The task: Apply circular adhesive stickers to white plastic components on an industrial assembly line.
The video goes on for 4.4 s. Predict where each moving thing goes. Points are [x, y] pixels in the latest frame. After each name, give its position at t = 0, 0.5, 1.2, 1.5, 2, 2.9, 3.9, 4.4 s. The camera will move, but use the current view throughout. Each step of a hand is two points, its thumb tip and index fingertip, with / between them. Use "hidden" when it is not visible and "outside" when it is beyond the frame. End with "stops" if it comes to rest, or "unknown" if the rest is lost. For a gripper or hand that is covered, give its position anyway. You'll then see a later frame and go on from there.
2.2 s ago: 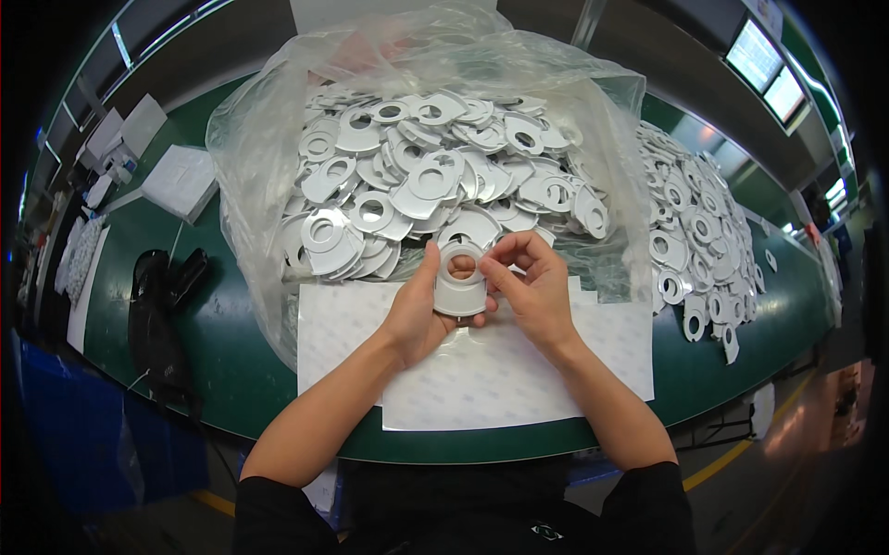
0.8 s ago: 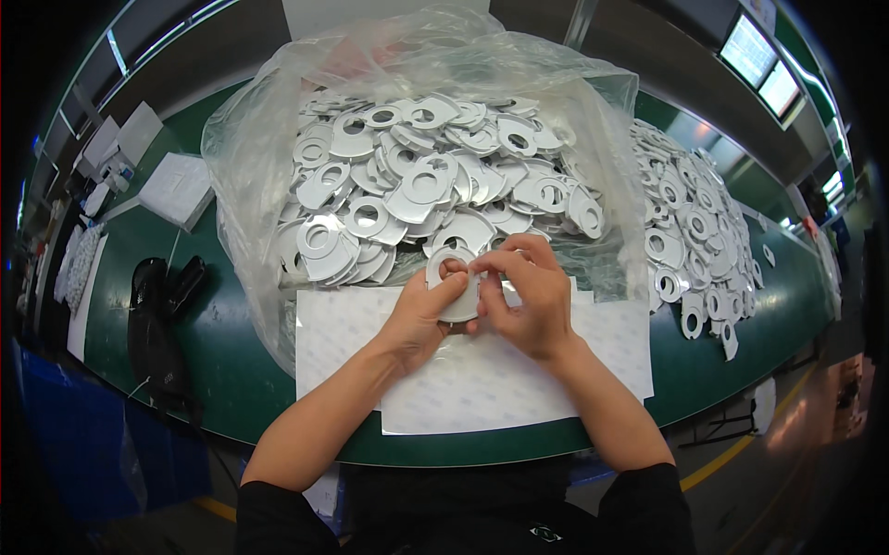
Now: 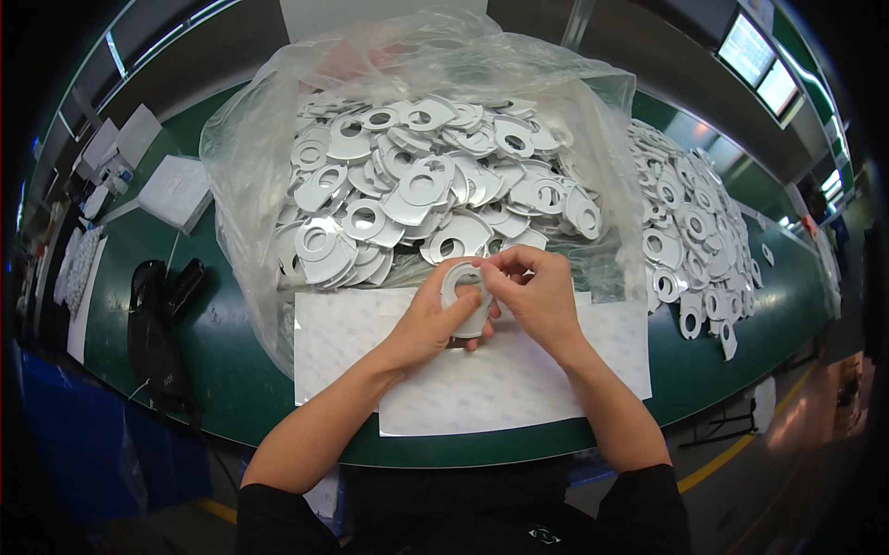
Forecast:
white plastic plate with round hole: [465, 301] [467, 308] [465, 313] [464, 309] [574, 197] hidden hidden hidden
white plastic plate with round hole: [320, 247] [320, 247] [320, 247] [320, 247] [320, 247] hidden [444, 282] [445, 285]
left hand: [480, 293]/[485, 270] [426, 250]/[486, 265] [436, 248]/[490, 273] [428, 244]/[488, 271] [443, 252]/[453, 233] [339, 264]/[315, 214] [406, 245]/[461, 256] [409, 245]/[467, 262]
right hand: [486, 269]/[483, 271] [467, 287]/[504, 284] [485, 280]/[499, 285] [500, 246]/[494, 280] [619, 206]/[608, 203] [417, 388]/[408, 365] [484, 273]/[502, 255] [483, 255]/[494, 246]

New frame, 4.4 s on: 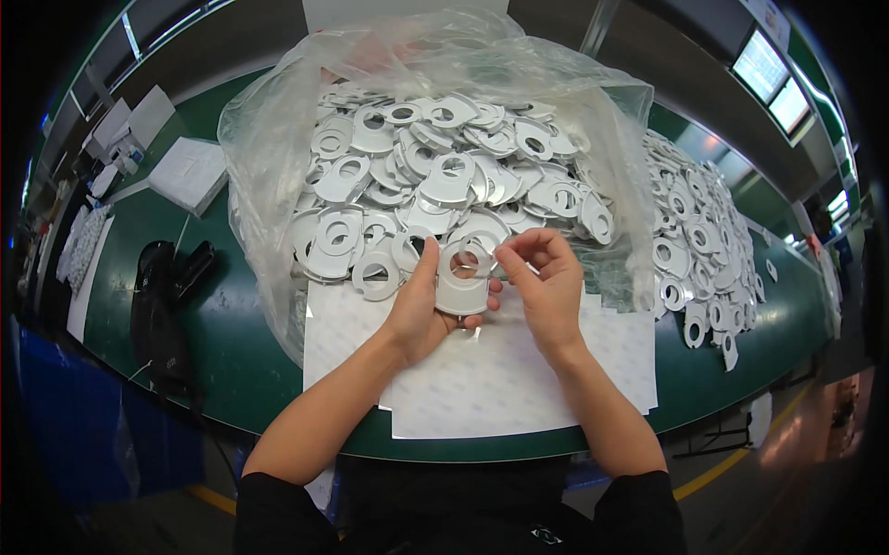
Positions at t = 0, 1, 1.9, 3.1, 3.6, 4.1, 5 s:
clear ring sticker: [474, 257] [492, 252] [470, 263] stops
left hand: [429, 239]/[484, 258] [493, 308]/[490, 273] [418, 233]/[487, 262] [420, 234]/[484, 263] [421, 235]/[484, 263] [439, 242]/[480, 267] [470, 272]/[479, 258]
right hand: [502, 252]/[513, 245] [518, 245]/[531, 239] [497, 260]/[508, 254] [489, 266]/[499, 263] [489, 267]/[498, 264] [487, 269]/[497, 266] [519, 259]/[520, 232]

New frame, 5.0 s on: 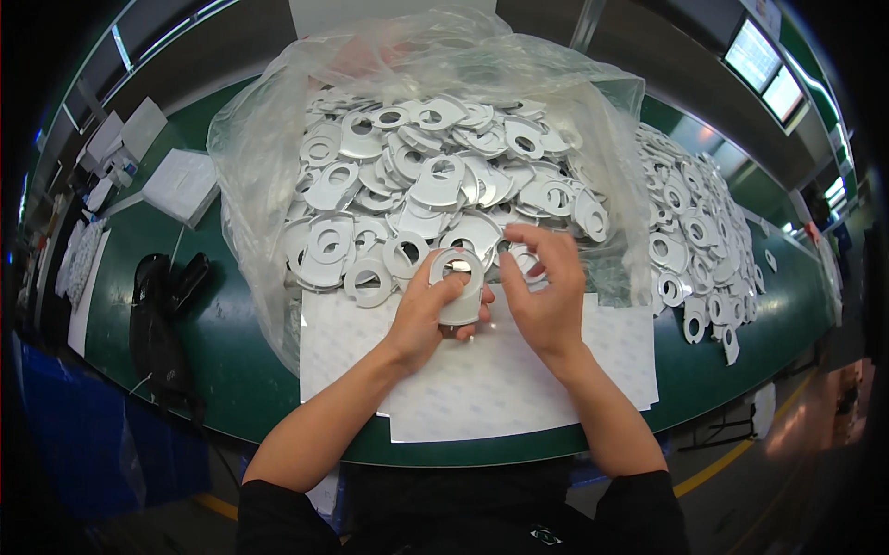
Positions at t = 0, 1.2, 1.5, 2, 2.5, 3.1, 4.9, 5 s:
white plastic plate with round hole: [457, 287] [465, 303] [468, 307] hidden hidden hidden hidden hidden
white plastic plate with round hole: [406, 257] [406, 257] [406, 257] [406, 257] [424, 261] [352, 232] hidden hidden
clear ring sticker: [457, 271] [472, 287] [475, 291] hidden hidden hidden hidden hidden
left hand: [461, 276]/[470, 260] [429, 243]/[487, 263] [438, 245]/[492, 267] [415, 252]/[405, 205] [397, 261]/[411, 239] [375, 223]/[372, 212] unknown
right hand: [510, 261]/[510, 234] [480, 296]/[507, 286] [490, 279]/[503, 283] [673, 197]/[655, 191] [426, 357]/[418, 340] [427, 351]/[421, 327] [478, 279]/[480, 285] [478, 279]/[480, 285]

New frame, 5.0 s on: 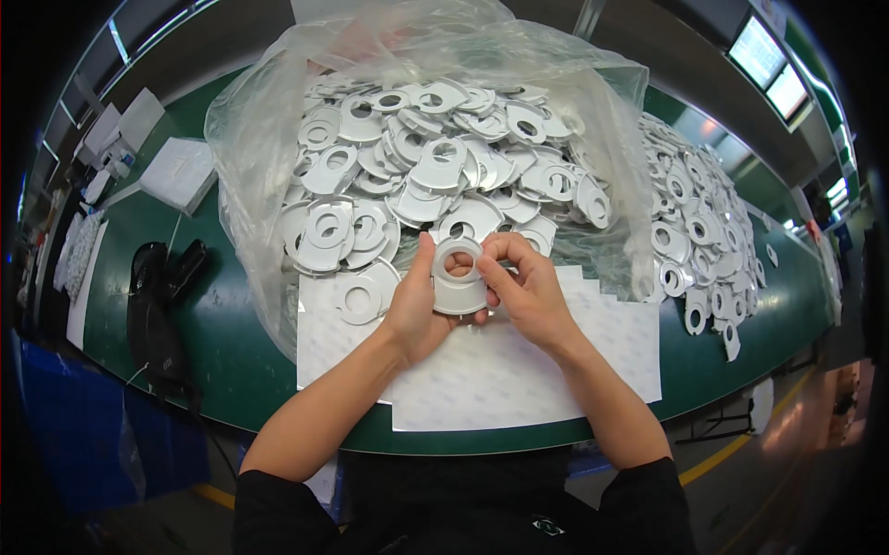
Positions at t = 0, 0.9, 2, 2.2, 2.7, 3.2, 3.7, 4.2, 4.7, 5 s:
white plastic plate with round hole: hidden [461, 281] [476, 298] [477, 298] [470, 300] [662, 181] hidden hidden hidden hidden
glossy white sticker backing sheet: [521, 368] [521, 368] [521, 368] [521, 368] [521, 368] [521, 368] [521, 368] [526, 361] [527, 361] [170, 257]
clear ring sticker: [460, 259] [459, 261] [478, 281] [480, 279] [471, 281] hidden hidden hidden hidden hidden
right hand: [480, 264]/[482, 270] [477, 268]/[485, 270] [478, 271]/[514, 282] [472, 283]/[520, 281] [494, 275]/[509, 275] [667, 192]/[653, 196] [652, 349]/[669, 329] [647, 364]/[671, 337] [682, 365]/[682, 340] [679, 335]/[680, 319]

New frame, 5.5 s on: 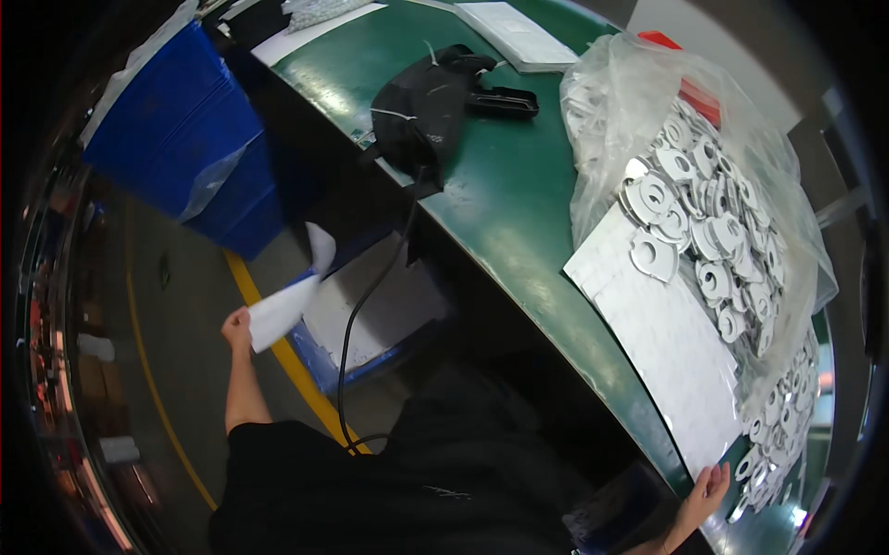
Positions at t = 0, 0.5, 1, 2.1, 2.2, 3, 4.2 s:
white plastic plate with round hole: [653, 255] [653, 255] hidden [736, 353] [730, 357] [727, 336] [725, 339]
left hand: [244, 312]/[242, 308] [238, 202]/[222, 204] [605, 253]/[637, 232] [743, 337]/[737, 353] [741, 335]/[733, 353] [726, 294]/[737, 332] [724, 299]/[732, 345]
right hand: [709, 472]/[727, 463] [698, 435]/[720, 423] [721, 401]/[724, 398] [706, 383]/[721, 372] [706, 383]/[721, 373] [707, 383]/[721, 373] [742, 346]/[736, 348]

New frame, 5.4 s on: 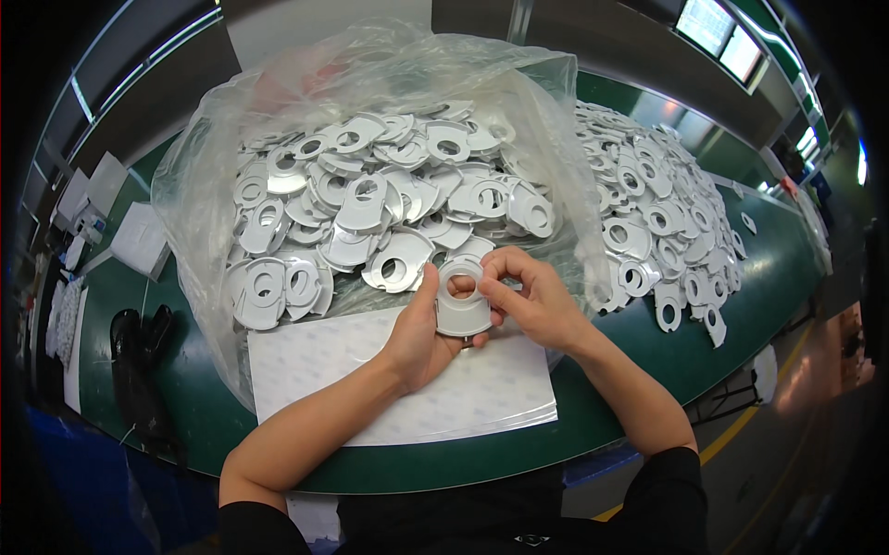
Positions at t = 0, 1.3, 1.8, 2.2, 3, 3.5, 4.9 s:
white plastic plate with round hole: [463, 298] [474, 311] [475, 314] hidden hidden hidden hidden
white plastic plate with round hole: [472, 250] [472, 250] [472, 250] [472, 250] [467, 281] [446, 297] [469, 300]
clear ring sticker: [463, 282] [477, 293] [478, 297] hidden hidden hidden hidden
left hand: [425, 260]/[489, 283] [435, 268]/[504, 298] [433, 261]/[497, 301] [450, 281]/[471, 266] [452, 288]/[445, 279] [428, 266]/[463, 276] [432, 262]/[493, 282]
right hand: [485, 286]/[487, 289] [491, 278]/[498, 284] [493, 301]/[510, 284] [619, 192]/[612, 191] [525, 350]/[524, 322] [526, 355]/[528, 338] [490, 279]/[487, 283]

